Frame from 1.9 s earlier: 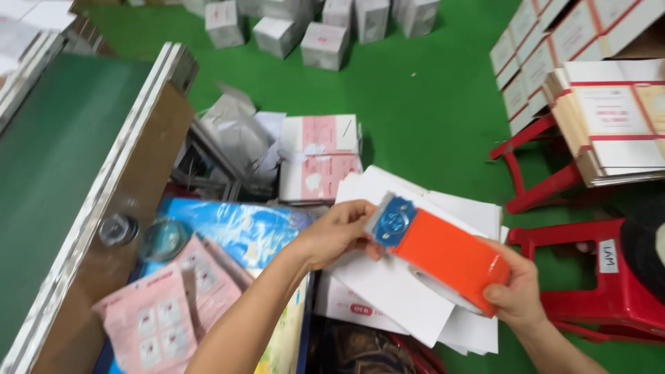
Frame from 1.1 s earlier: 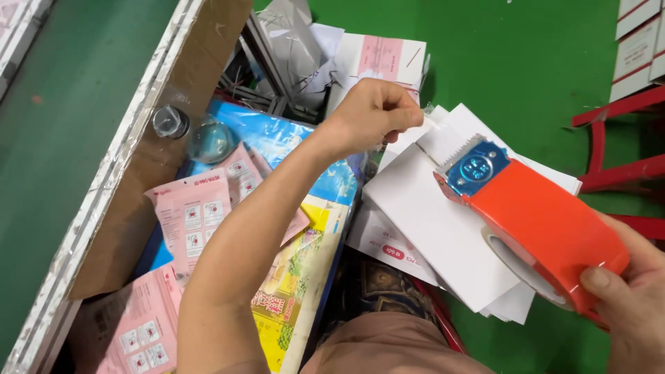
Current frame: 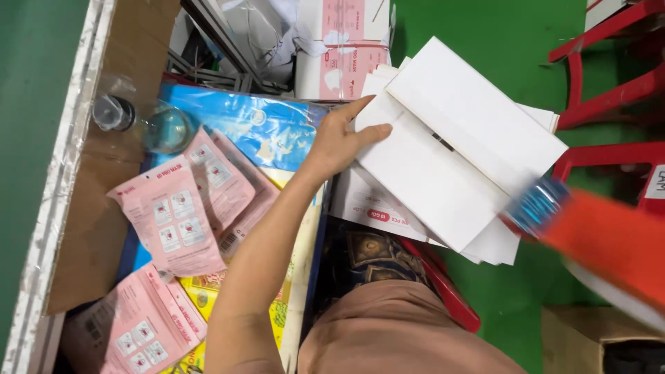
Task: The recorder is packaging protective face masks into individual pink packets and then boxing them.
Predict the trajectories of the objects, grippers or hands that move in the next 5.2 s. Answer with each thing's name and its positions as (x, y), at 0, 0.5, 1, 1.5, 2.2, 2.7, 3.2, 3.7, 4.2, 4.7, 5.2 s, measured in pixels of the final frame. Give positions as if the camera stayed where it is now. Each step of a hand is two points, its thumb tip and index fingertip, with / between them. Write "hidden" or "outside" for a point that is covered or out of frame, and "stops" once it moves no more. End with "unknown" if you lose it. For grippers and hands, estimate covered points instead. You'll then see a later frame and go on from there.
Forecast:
orange tape dispenser: (603, 244) (558, 207) (481, 163) hidden hidden hidden hidden hidden hidden hidden hidden
white cardboard box: (457, 143) (421, 147) (373, 147) hidden hidden hidden hidden hidden hidden (227, 310) (227, 310)
bunch of grey face masks: hidden hidden hidden outside outside outside outside outside (222, 325) (197, 354) (208, 353)
left hand: (387, 134)/(371, 101) (375, 120)/(344, 124) (307, 139)/(309, 147) (322, 194)/(295, 167) outside outside (213, 351)/(151, 355) (256, 349)/(189, 338) outside/(194, 348) (250, 327)/(193, 339) (243, 332)/(214, 324)
right hand: (608, 238)/(585, 200) (548, 215)/(550, 194) (497, 151)/(496, 131) unknown

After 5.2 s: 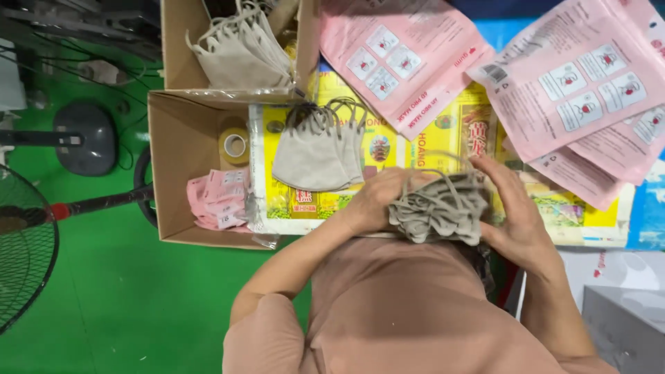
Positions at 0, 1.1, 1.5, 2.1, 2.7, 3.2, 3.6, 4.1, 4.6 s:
bunch of grey face masks: (441, 208) (465, 190) (443, 176) (494, 138) hidden hidden hidden hidden hidden
pink mask packet: (400, 57) (400, 57) (386, 38) (406, 60) (493, 198) (512, 251) (494, 239) (488, 252) (498, 258)
left hand: (415, 204)/(430, 176) (417, 154)/(430, 129) (417, 94)/(418, 92) (445, 138)/(447, 122) (493, 261)/(509, 237) (505, 248)/(510, 231) (508, 258)/(507, 245) (498, 253)/(510, 242) (521, 266)/(528, 250)
right hand: (461, 220)/(473, 161) (450, 212)/(458, 173) (451, 184)/(462, 147) (472, 150)/(466, 138) (490, 231)/(486, 210) (535, 246)/(548, 221) (505, 250)/(512, 241) (501, 264)/(501, 255) (498, 269)/(509, 243)

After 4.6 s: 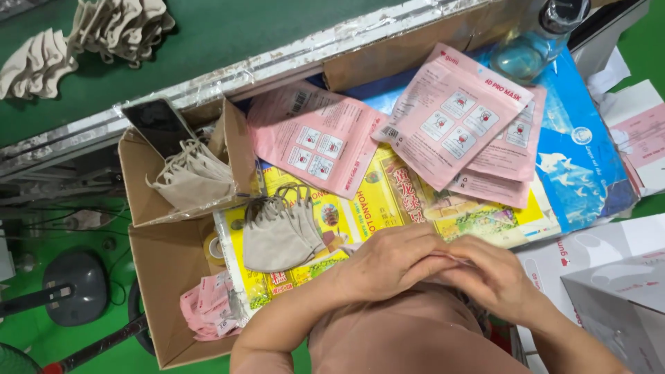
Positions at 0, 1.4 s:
pink mask packet: (426, 265) (450, 200)
left hand: (446, 265)/(447, 251) (427, 185)/(411, 120)
right hand: (446, 275)/(443, 249) (520, 178)/(535, 163)

